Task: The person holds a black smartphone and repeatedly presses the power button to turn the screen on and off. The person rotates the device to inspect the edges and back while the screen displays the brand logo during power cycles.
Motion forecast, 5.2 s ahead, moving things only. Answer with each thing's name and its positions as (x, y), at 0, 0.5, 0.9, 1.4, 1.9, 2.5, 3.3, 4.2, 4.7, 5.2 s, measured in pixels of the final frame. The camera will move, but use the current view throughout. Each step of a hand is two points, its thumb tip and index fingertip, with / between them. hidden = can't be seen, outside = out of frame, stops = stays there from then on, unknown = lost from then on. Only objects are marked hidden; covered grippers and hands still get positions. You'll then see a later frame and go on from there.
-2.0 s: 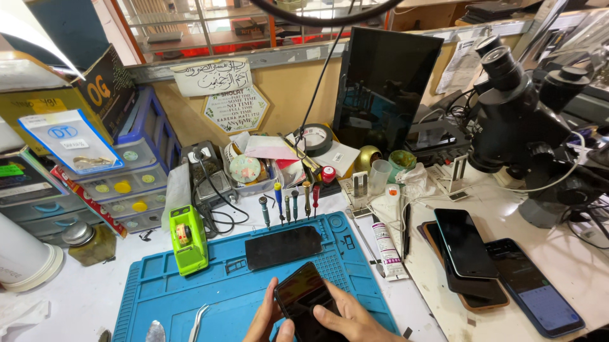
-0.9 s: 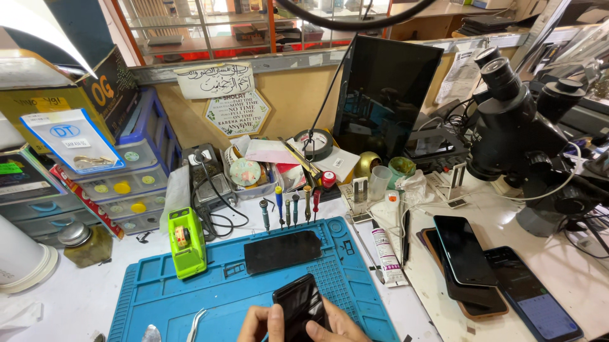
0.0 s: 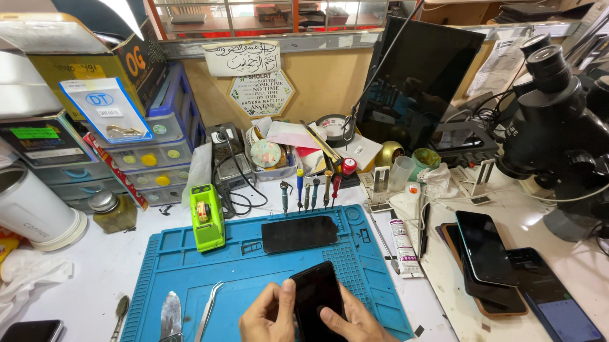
black smartphone: (320, 304) (320, 304) (318, 307) (319, 306) (319, 307) (321, 309) (315, 317) (315, 318) (312, 320) (311, 324)
left hand: (290, 280)/(289, 316) (298, 299)/(300, 309) (289, 285)/(295, 314) (284, 282)/(287, 319) (282, 287)/(287, 320) (285, 300)/(298, 313) (337, 326)/(289, 262) (324, 314)/(303, 270) (291, 299)/(299, 300) (293, 301)/(296, 318)
right hand: (321, 308)/(307, 274) (322, 308)/(307, 276) (321, 311)/(305, 281) (321, 313)/(303, 280) (324, 314)/(303, 282) (326, 316)/(308, 283) (336, 296)/(325, 291) (336, 300)/(315, 296) (312, 329)/(296, 301) (310, 332)/(297, 315)

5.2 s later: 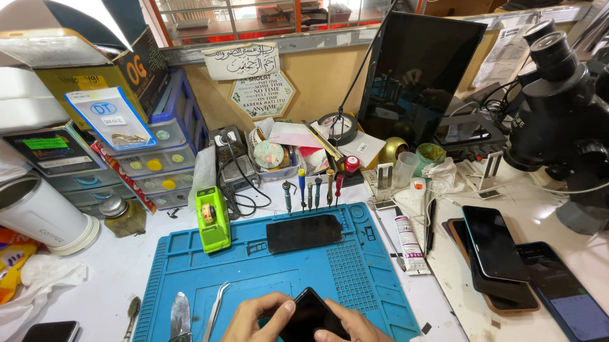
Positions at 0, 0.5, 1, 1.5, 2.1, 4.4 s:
black smartphone: (313, 320) (318, 321) (315, 306) (308, 299) (316, 295) (328, 282)
left hand: (295, 298)/(299, 314) (308, 281)/(292, 313) (300, 295)/(299, 296) (288, 283)/(296, 283) (302, 309)/(301, 286) unknown
right hand: (311, 328)/(300, 312) (312, 327)/(299, 318) (342, 285)/(325, 299) (318, 326)/(298, 283) (321, 313)/(302, 280) (332, 294)/(322, 260)

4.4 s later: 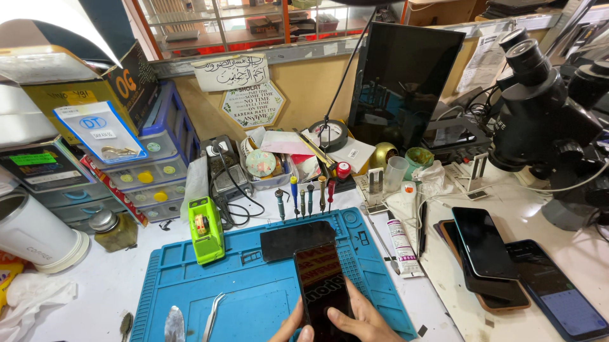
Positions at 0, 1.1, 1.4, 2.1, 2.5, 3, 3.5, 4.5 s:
black smartphone: (324, 291) (322, 299) (318, 306) (323, 303) (316, 313) (316, 308) (329, 302) (337, 289)
right hand: (328, 303)/(318, 269) (325, 319)/(317, 272) (323, 331)/(312, 281) (327, 327)/(313, 281) (319, 340)/(314, 282) (320, 328)/(308, 282) (329, 311)/(319, 276) (337, 298)/(331, 264)

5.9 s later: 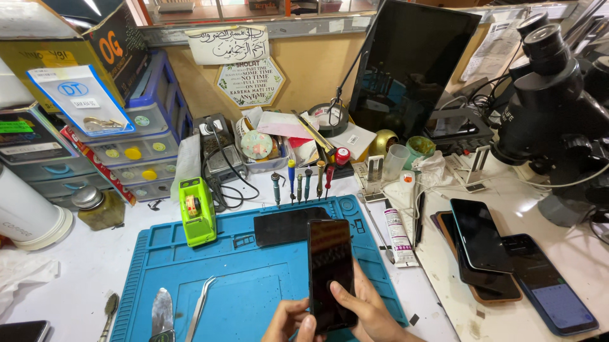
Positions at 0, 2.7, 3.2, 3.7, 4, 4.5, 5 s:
black smartphone: (332, 274) (323, 281) (328, 281) (321, 285) (327, 282) (318, 290) (318, 290)
right hand: (331, 282)/(326, 252) (324, 297)/(322, 249) (327, 292)/(317, 255) (321, 298)/(313, 255) (327, 294)/(317, 259) (322, 306)/(308, 272) (321, 305)/(305, 267)

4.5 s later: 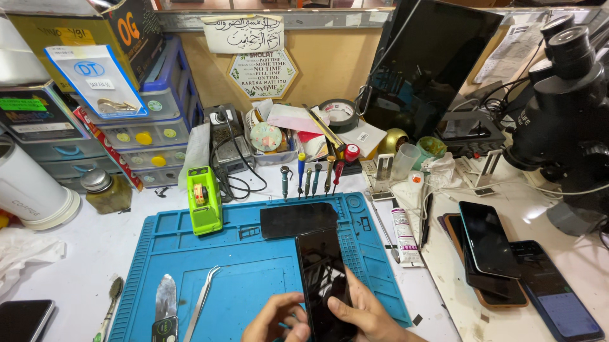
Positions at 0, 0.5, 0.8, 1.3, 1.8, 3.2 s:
left hand: (307, 318)/(306, 296) (307, 315)/(310, 308) (319, 316)/(311, 304) (309, 302)/(317, 298) (310, 300)/(313, 300) (306, 290)/(306, 291)
right hand: (328, 299)/(314, 265) (328, 297)/(312, 260) (328, 293)/(314, 255) (326, 289)/(317, 250) (326, 289)/(323, 248) (320, 302)/(310, 259)

